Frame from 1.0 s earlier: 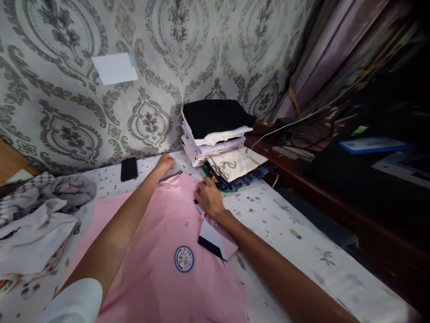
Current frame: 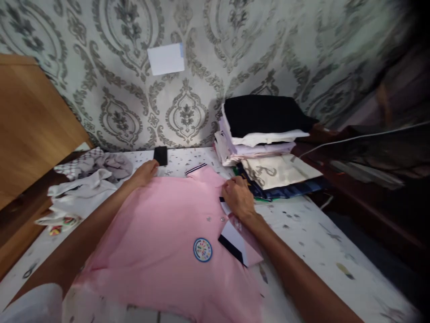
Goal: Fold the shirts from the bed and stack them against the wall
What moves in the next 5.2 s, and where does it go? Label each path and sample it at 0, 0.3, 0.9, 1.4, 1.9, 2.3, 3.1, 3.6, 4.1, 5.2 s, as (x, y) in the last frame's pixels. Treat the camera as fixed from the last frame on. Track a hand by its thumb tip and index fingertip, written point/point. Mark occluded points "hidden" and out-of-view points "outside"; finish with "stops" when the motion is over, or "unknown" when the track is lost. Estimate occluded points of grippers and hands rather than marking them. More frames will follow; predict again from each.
pink polo shirt: (176, 238) (178, 233) (178, 231) (176, 232) (177, 231) (177, 232) (164, 242) (156, 250) (164, 247) (159, 254)
left hand: (156, 167)/(158, 168) (132, 176)/(132, 179) (134, 172)/(134, 171) (156, 190)/(159, 180) (131, 203)/(130, 190) (151, 192)/(149, 181) (87, 275)/(86, 271) (65, 290)/(67, 282) (83, 277)/(87, 277) (112, 322)/(119, 321)
right hand: (225, 186)/(223, 186) (208, 170)/(208, 163) (209, 161)/(213, 161) (188, 174)/(184, 170) (182, 182)/(181, 176) (174, 193)/(170, 188) outside outside unknown

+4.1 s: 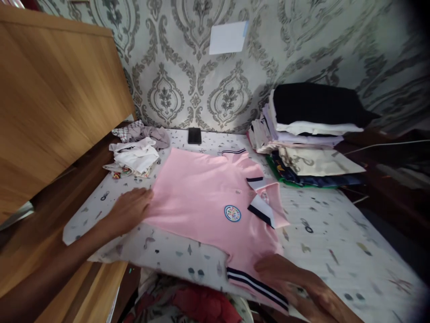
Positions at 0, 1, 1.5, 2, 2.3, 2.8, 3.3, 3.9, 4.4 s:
left hand: (152, 204)/(152, 205) (178, 231)/(178, 235) (137, 224)/(129, 226) (190, 230)/(181, 233) (257, 241)/(258, 240) (254, 237)/(264, 236) (248, 234)/(259, 236) (257, 303)/(258, 305) (192, 249)/(195, 246)

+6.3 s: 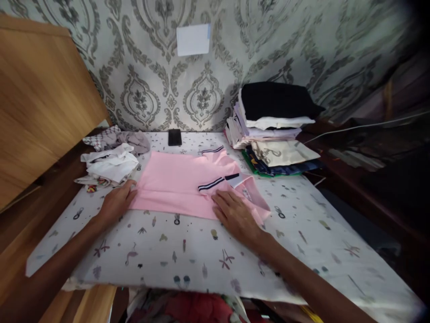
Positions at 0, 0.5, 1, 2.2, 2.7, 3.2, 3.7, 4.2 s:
left hand: (136, 191)/(136, 187) (160, 194)/(164, 179) (160, 155)/(163, 149) (148, 164)/(151, 168) (150, 160)/(147, 160) (149, 162)/(147, 162) (148, 167)/(151, 165) (220, 190)/(223, 190)
right hand: (216, 207)/(211, 199) (217, 201)/(213, 204) (217, 145)/(219, 146) (238, 187)/(232, 187) (203, 181)/(203, 183) (207, 198)/(201, 197) (241, 167)/(236, 169) (243, 170)/(234, 166)

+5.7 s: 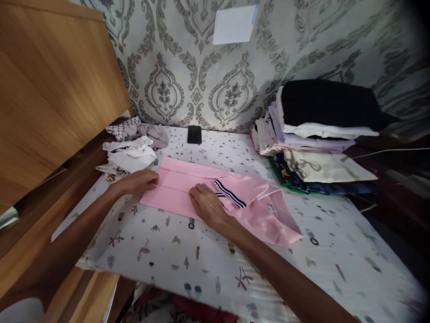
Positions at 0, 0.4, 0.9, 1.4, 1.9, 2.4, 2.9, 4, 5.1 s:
pink polo shirt: (212, 193) (210, 193) (210, 197) (234, 202) (234, 201) (230, 205) stops
left hand: (154, 186)/(154, 186) (158, 166)/(163, 163) (163, 163)/(164, 160) (210, 161)/(210, 156) (211, 164)/(216, 163) (218, 174)/(212, 176) (216, 173)/(213, 176) (215, 189)/(215, 171) (205, 166)/(208, 167)
right hand: (193, 196)/(189, 197) (175, 196)/(171, 195) (154, 196)/(150, 194) (207, 208)/(213, 206) (217, 218)/(216, 211) (236, 191)/(231, 185) (223, 179)/(219, 179) (221, 170)/(216, 165) (217, 180)/(217, 175)

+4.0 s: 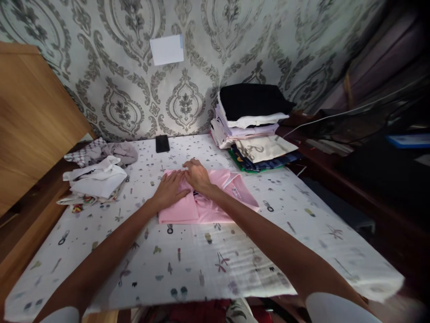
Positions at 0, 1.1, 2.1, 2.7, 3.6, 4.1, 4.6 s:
pink polo shirt: (202, 199) (202, 201) (203, 201) (204, 197) (221, 195) (219, 193) (233, 198)
left hand: (187, 190)/(184, 173) (174, 171)/(178, 171) (190, 219)/(188, 221) (164, 196)/(165, 191) (219, 176)/(213, 171) (217, 184)/(216, 172) unknown
right hand: (188, 171)/(184, 167) (187, 181)/(187, 176) (190, 182)/(187, 179) (180, 183)/(177, 172) (228, 174)/(203, 170) unknown

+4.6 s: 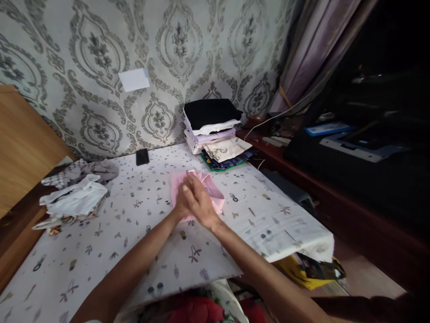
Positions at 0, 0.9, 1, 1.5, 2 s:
pink polo shirt: (195, 193) (194, 193) (194, 192) (194, 197) (195, 203)
right hand: (185, 185)/(187, 170) (172, 227)/(179, 198) (176, 212)/(179, 194) (187, 184)/(189, 177) (205, 185)/(204, 180)

